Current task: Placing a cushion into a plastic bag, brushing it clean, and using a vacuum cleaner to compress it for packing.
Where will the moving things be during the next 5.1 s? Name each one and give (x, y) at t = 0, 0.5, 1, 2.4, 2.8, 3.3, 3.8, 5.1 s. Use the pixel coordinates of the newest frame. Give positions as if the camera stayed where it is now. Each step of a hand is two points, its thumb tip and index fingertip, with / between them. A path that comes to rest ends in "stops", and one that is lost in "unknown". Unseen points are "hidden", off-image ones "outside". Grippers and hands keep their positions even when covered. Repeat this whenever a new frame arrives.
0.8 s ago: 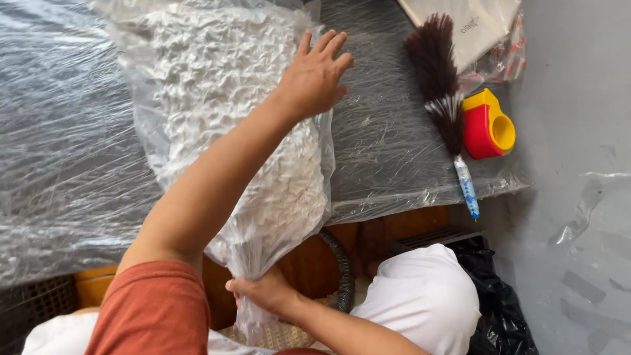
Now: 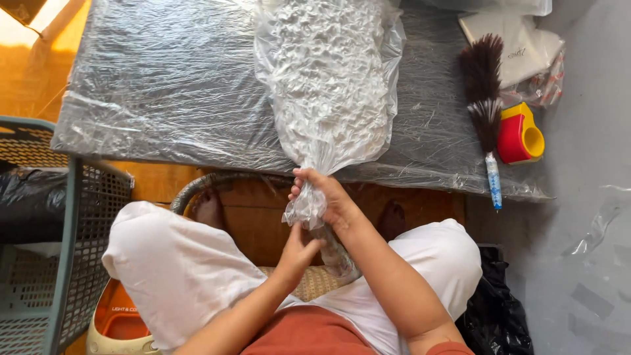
white cushion in clear plastic bag: (330, 79) (327, 76) (324, 72) (331, 76) (339, 77) (338, 81) (334, 82) (343, 74)
gray vacuum hose with nozzle: (330, 251) (324, 257) (320, 262) (293, 189) (297, 181) (301, 183) (305, 193) (305, 193)
left hand: (325, 236)/(313, 218) (324, 217)/(309, 211) (316, 227)/(299, 206) (345, 187)/(337, 194) (353, 174)/(354, 171) (357, 182)/(362, 177) (325, 206)/(328, 206) (151, 343)/outside
right hand: (297, 173)/(299, 183) (302, 155)/(301, 163) (305, 144)/(305, 151) (321, 151)/(335, 155) (326, 150)/(339, 157) (323, 151)/(335, 160) (318, 155)/(332, 160) (338, 157)/(345, 155)

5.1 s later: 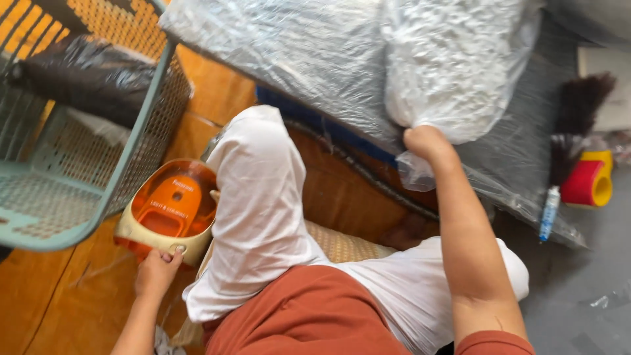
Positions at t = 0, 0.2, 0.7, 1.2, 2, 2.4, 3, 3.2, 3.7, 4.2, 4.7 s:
white cushion in clear plastic bag: (456, 59) (450, 56) (456, 60) outside (431, 56) (449, 40) (455, 50) (454, 54) (450, 63) (446, 65) (465, 64)
left hand: (178, 252)/(167, 263) (169, 195)/(169, 208) (416, 71)/(395, 92) (550, 80)/outside (400, 92)/(387, 76) (438, 54)/(401, 54) (441, 145)/(463, 108) (432, 148)/(458, 119) (408, 152)/(399, 148) (404, 156)/(397, 154) (419, 168)/(409, 160)
right hand: (416, 138)/(418, 140) (409, 139)/(412, 142) (415, 156)/(422, 164) (433, 133)/(428, 147) (408, 159)/(415, 161) (419, 150)/(423, 158) (402, 146)/(398, 141) (400, 155)/(394, 154) (396, 160)/(406, 161) (404, 169)/(406, 163) (410, 178)/(417, 172)

